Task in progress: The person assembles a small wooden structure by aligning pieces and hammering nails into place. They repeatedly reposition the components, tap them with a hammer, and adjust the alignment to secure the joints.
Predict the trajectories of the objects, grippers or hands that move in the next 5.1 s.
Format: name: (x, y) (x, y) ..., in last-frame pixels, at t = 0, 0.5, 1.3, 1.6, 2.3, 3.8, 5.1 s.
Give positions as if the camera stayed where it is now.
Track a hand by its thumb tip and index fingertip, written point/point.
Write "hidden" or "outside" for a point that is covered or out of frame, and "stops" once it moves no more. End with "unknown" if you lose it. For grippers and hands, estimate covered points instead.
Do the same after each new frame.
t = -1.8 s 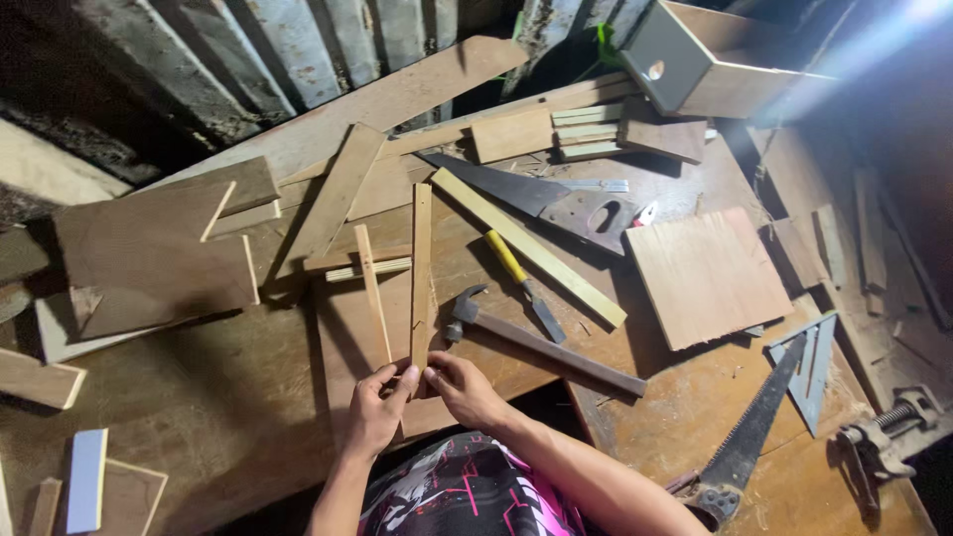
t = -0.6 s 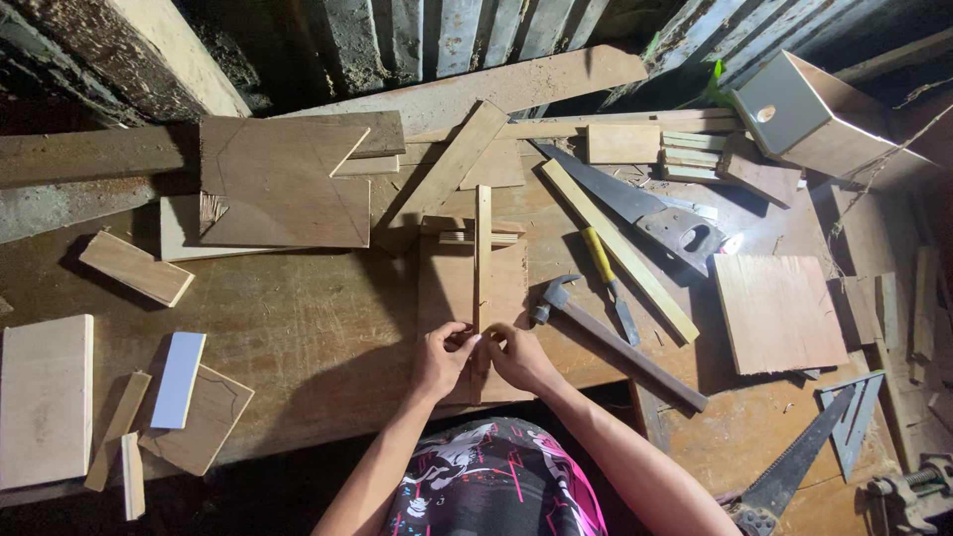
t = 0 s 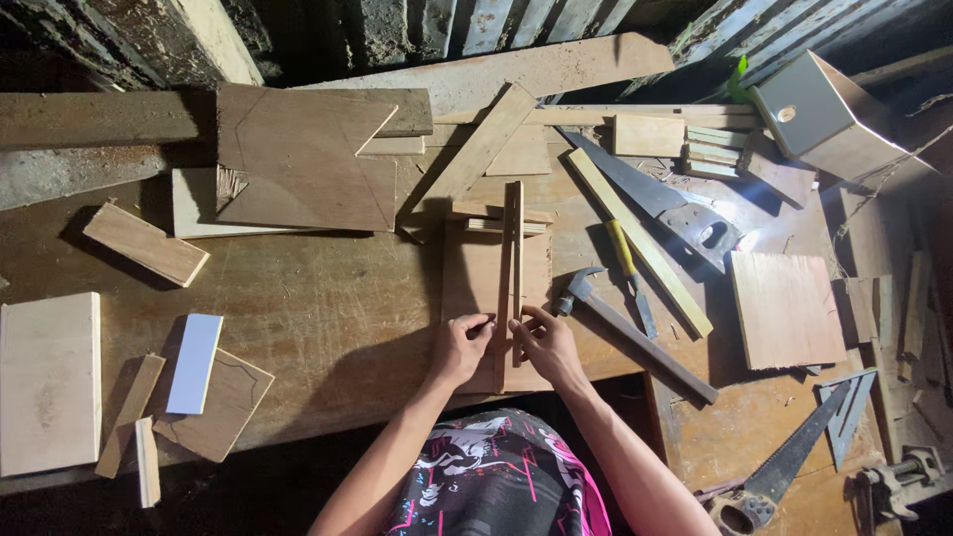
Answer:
left hand: (492, 325)/(490, 317) (492, 326)/(491, 316) (490, 278)/(478, 266) (510, 261)/(484, 275) (504, 247)/(484, 254) (509, 247)/(498, 258) (103, 245)/(77, 254)
right hand: (512, 326)/(517, 312) (504, 324)/(514, 311) (495, 321)/(508, 314) (493, 321)/(510, 309) (495, 317)/(512, 303) (506, 305)/(495, 302) (508, 307)/(513, 299)

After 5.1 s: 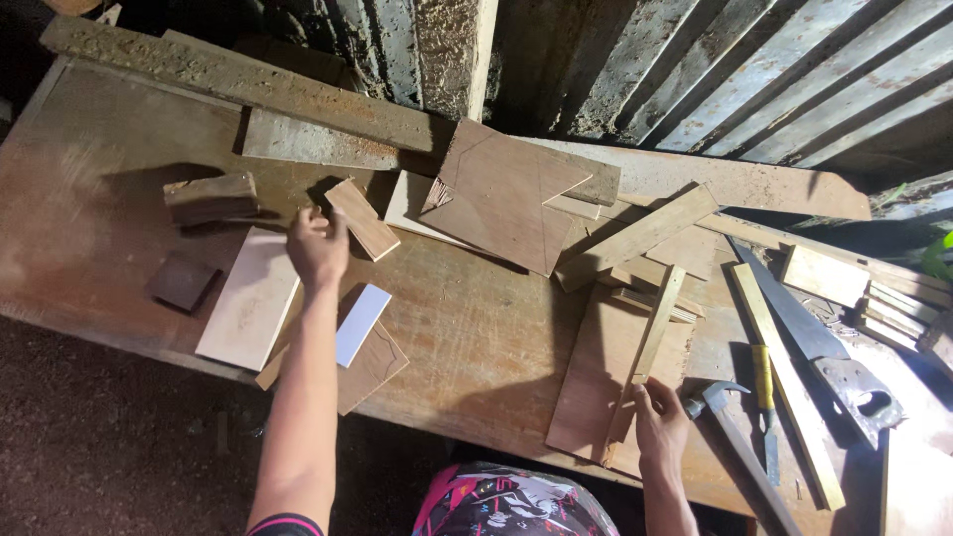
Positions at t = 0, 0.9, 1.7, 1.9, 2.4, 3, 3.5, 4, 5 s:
claw hammer: (744, 454) (744, 454) (744, 454) (744, 454) (744, 454) (744, 454) (744, 454) (749, 461) (767, 441)
narrow wooden strip with nails: (649, 348) (643, 345) (643, 345) (643, 345) (646, 352) (641, 344) (646, 344) (653, 344) (643, 390)
plywood base with attached rails: (625, 372) (625, 372) (625, 372) (625, 372) (625, 372) (625, 372) (625, 372) (625, 372) (560, 401)
small reddish wood block: (363, 219) (285, 236) (483, 299) (573, 324) (596, 336) (592, 332) (601, 331) (642, 379) (642, 379)
pale rectangular board: (250, 299) (250, 299) (452, 314) (543, 329) (563, 332) (563, 330) (579, 328) (602, 321) (602, 321)
left hand: (339, 211)/(316, 211) (322, 255)/(262, 214) (474, 357)/(499, 298) (568, 381)/(598, 322) (575, 380)/(606, 333) (589, 355)/(599, 333) (605, 387)/(621, 312) (580, 401)/(548, 404) (519, 412)/(528, 390)
right hand: (637, 388)/(642, 382) (434, 379)/(429, 367) (577, 379)/(589, 360) (644, 403)/(670, 398) (618, 385)/(632, 387) (621, 376)/(630, 389) (624, 374)/(636, 396) (709, 444)/(749, 426) (761, 435)/(783, 436)

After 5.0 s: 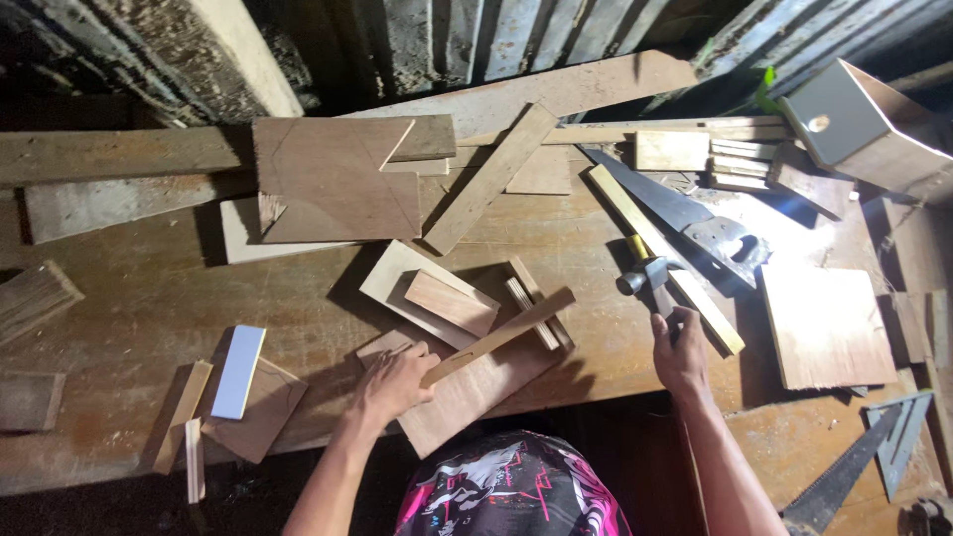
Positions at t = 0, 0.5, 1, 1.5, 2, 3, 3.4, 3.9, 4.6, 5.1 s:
claw hammer: (669, 320) (617, 278) (615, 264) (584, 189) (604, 221) (608, 226) (610, 247) (608, 249) (631, 295) (593, 381)
narrow wooden strip with nails: (499, 337) (518, 355) (518, 355) (518, 355) (518, 355) (525, 356) (527, 355) (532, 350) (541, 326) (550, 324)
plywood base with attached rails: (466, 365) (463, 366) (490, 377) (490, 377) (490, 377) (477, 370) (479, 367) (477, 362) (467, 349) (470, 346)
pale rectangular board: (424, 295) (434, 297) (491, 308) (503, 334) stops
left hand: (431, 390)/(434, 366) (389, 277)/(358, 267) (452, 285)/(439, 258) (446, 272)/(422, 238) (459, 279)/(454, 268) (481, 390)/(472, 368) (481, 387)/(473, 370) (480, 382)/(471, 363) (473, 370)/(461, 352) (472, 362)/(462, 342)
right hand: (655, 320)/(674, 312) (604, 282)/(618, 270) (568, 264)/(575, 243) (519, 218)/(525, 207) (538, 226)/(547, 211) (536, 228)/(543, 218) (540, 240)/(547, 231) (542, 264)/(543, 247) (622, 299)/(640, 295) (593, 386)/(604, 386)

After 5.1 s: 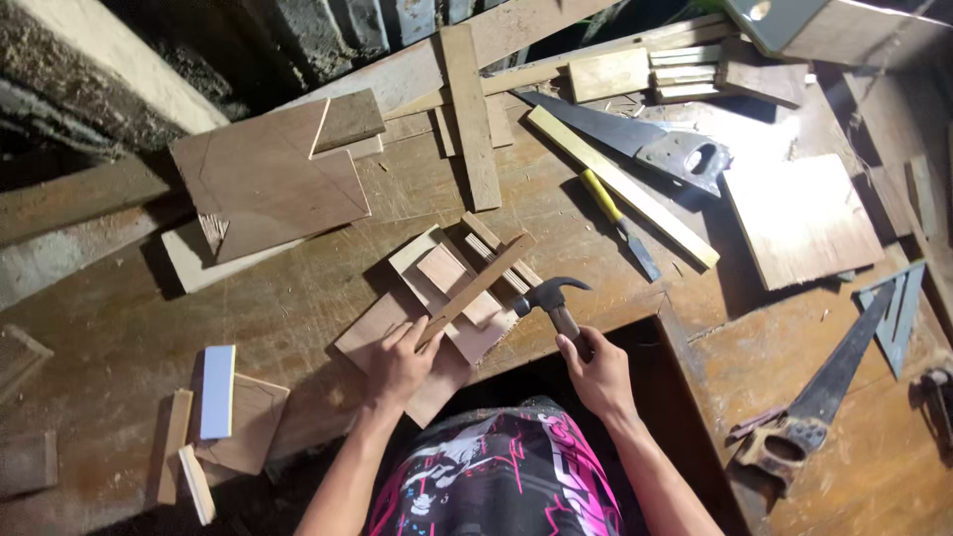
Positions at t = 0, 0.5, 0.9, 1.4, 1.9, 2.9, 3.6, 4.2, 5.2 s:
claw hammer: (570, 332) (557, 355) (537, 349) (537, 338) (532, 344) (576, 311) (543, 347) (493, 389) (497, 388)
narrow wooden strip with nails: (476, 286) (470, 295) (469, 291) (472, 288) (473, 289) (477, 287) (467, 292) (461, 290) (461, 298)
plywood base with attached rails: (435, 320) (429, 330) (429, 325) (429, 325) (433, 324) (437, 325) (434, 323) (418, 332) (419, 338)
left hand: (438, 336)/(425, 317) (436, 343)/(424, 327) (450, 351)/(420, 323) (458, 358)/(424, 318) (460, 362)/(427, 323) (443, 340)/(435, 326) (433, 345)/(418, 325) (417, 351)/(404, 334) (418, 351)/(406, 338)
right hand: (559, 338)/(574, 335) (542, 354)/(556, 348) (531, 350)/(544, 349) (533, 344)/(547, 345) (530, 348)/(543, 341) (567, 315)/(583, 310) (518, 342)/(530, 324) (474, 380)/(473, 364) (477, 372)/(480, 357)

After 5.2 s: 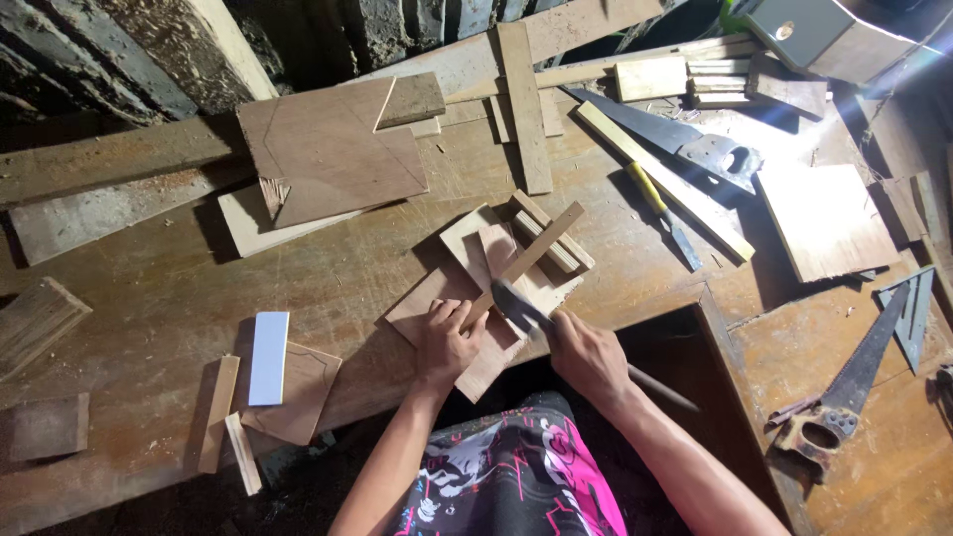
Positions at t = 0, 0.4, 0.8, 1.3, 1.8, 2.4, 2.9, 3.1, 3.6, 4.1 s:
claw hammer: (573, 341) (579, 338) (577, 326) (571, 313) (573, 295) (606, 357) (670, 322) (605, 326) (600, 313) (600, 302)
narrow wooden strip with nails: (523, 262) (519, 258) (512, 255) (514, 264) (511, 257) (521, 252) (540, 246) (532, 244) (517, 228) (494, 231)
plywood base with attached rails: (482, 301) (479, 299) (473, 294) (477, 302) (474, 295) (491, 295) (529, 283) (524, 282) (517, 263) (500, 264)
left hand: (482, 313)/(469, 300) (483, 315)/(472, 311) (480, 317)/(477, 309) (479, 314)/(465, 303) (478, 313)/(466, 305) (497, 309)/(474, 301) (539, 329)/(509, 299) (534, 328)/(504, 301) (534, 320)/(508, 312) (520, 318)/(500, 309)
right hand: (550, 327)/(555, 311) (550, 324)/(557, 315) (540, 323)/(549, 316) (551, 313)/(558, 295) (552, 307)/(561, 295) (589, 349)/(591, 358) (673, 301)/(664, 307) (608, 306)/(605, 301) (598, 305)/(594, 294) (595, 279)/(589, 279)

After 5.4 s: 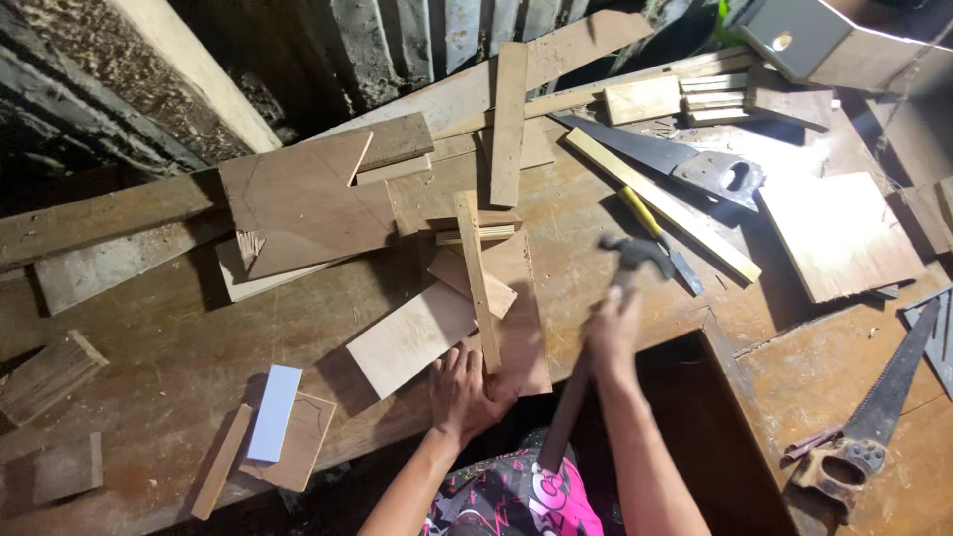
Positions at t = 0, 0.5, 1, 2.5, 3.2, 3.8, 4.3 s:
claw hammer: (610, 313) (550, 343) (557, 335) (519, 329) (615, 293) (626, 301) (626, 301)
narrow wooden strip with nails: (479, 281) (473, 291) (462, 286) (441, 283) (485, 271) (491, 263) (495, 256)
plywood base with attached rails: (491, 310) (483, 320) (476, 316) (459, 314) (504, 303) stops
pale rectangular board: (412, 337) (412, 337) (412, 337) (412, 337) (439, 329) (368, 349) (352, 347)
left hand: (514, 387)/(476, 353) (502, 380)/(472, 359) (481, 374)/(461, 370) (472, 368)/(450, 358) (479, 360)/(425, 295) (423, 301)/(400, 290) (456, 301)/(450, 326)
right hand: (595, 292)/(589, 292) (550, 324)/(552, 321) (549, 328)/(554, 328) (515, 328)/(525, 311) (598, 283)/(615, 289) (510, 318)/(532, 312) (515, 310)/(532, 320)

